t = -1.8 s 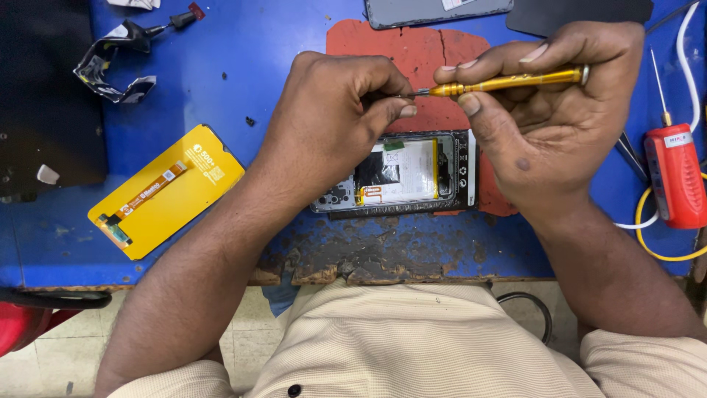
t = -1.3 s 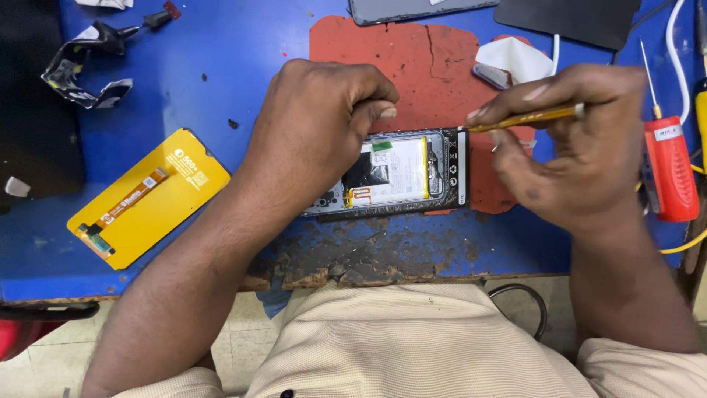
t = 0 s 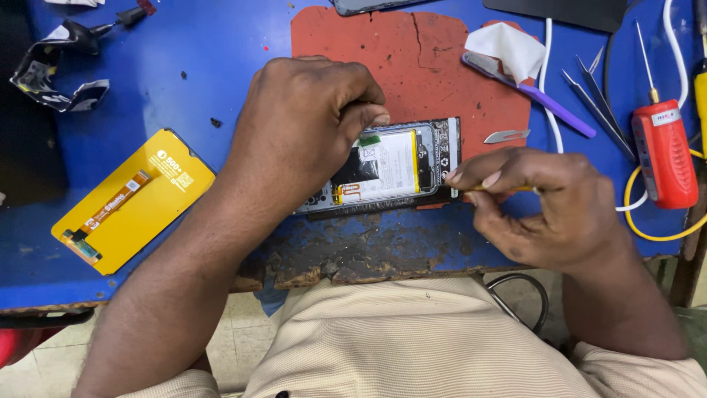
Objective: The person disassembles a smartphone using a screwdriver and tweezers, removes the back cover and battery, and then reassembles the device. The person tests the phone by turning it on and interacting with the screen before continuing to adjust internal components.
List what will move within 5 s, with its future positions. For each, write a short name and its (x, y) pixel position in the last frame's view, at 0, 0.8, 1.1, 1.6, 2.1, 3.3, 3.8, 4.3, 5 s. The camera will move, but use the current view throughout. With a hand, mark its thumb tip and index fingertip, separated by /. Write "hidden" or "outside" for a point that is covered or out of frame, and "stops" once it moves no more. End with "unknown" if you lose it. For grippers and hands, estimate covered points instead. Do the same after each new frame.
gold precision screwdriver: (499, 189) (498, 182) (498, 151) (495, 155) (495, 154) (513, 150) (525, 155) (507, 177) (505, 180)
left hand: (388, 114)/(370, 105) (392, 151)/(387, 139) (395, 193)/(389, 190) (395, 193)/(388, 191) (407, 202)/(403, 204) (401, 205)/(414, 206) (399, 198)/(406, 196) (394, 195)/(403, 193) (393, 197)/(404, 193)
right hand: (472, 190)/(495, 190) (478, 194)/(513, 165) (486, 163)/(520, 120) (482, 164)/(516, 128) (482, 164)/(516, 126) (498, 160)/(537, 123) (506, 159)/(559, 137) (484, 184)/(536, 161) (484, 187)/(534, 164)

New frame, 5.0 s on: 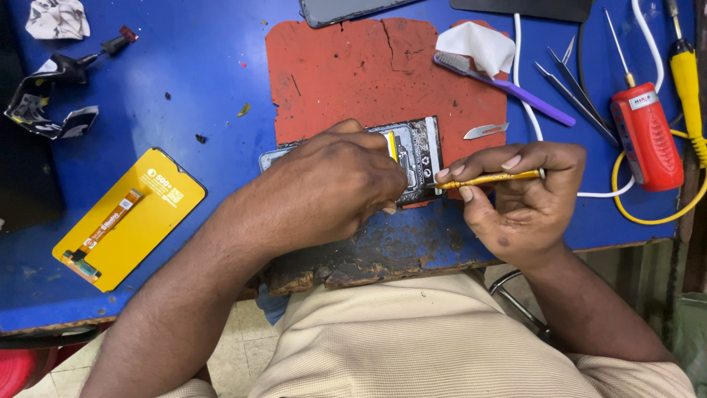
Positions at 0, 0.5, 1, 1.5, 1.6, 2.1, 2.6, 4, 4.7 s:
gold precision screwdriver: (488, 179) (486, 186) hidden hidden hidden (439, 190) (435, 189) (516, 168) (484, 183)
left hand: (376, 204)/(386, 199) (378, 205)/(386, 200) (380, 203)/(381, 208) (376, 203)/(379, 207) (377, 200)/(380, 205) (375, 200)/(382, 201) (374, 199)/(383, 198) (403, 172)/(400, 156) (404, 172)/(400, 158)
right hand: (470, 186)/(515, 162) (464, 190)/(511, 172) (436, 205)/(469, 192) (438, 205)/(462, 201) (437, 214)/(459, 212) (433, 207)/(453, 192) (433, 210)/(446, 202) (477, 175)/(538, 149) (449, 181)/(519, 175)

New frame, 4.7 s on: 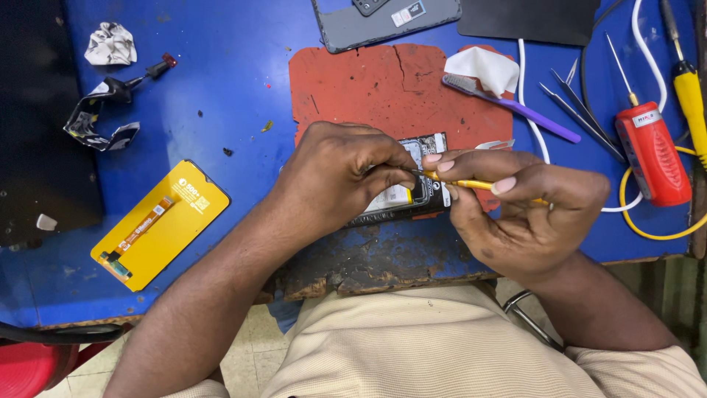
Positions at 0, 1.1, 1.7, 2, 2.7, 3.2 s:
gold precision screwdriver: (484, 186) (472, 140) (457, 134) (446, 128) (445, 133) (489, 131)
left hand: (411, 179)/(407, 167) (387, 173)/(383, 163) (366, 156)/(372, 146) (348, 149)/(367, 133) (380, 149)/(371, 136) (390, 158)/(367, 138)
right hand: (453, 186)/(515, 177) (450, 142)/(484, 122) (432, 148)/(450, 126) (423, 149)/(429, 120) (424, 153)/(437, 126) (452, 138)/(502, 106)

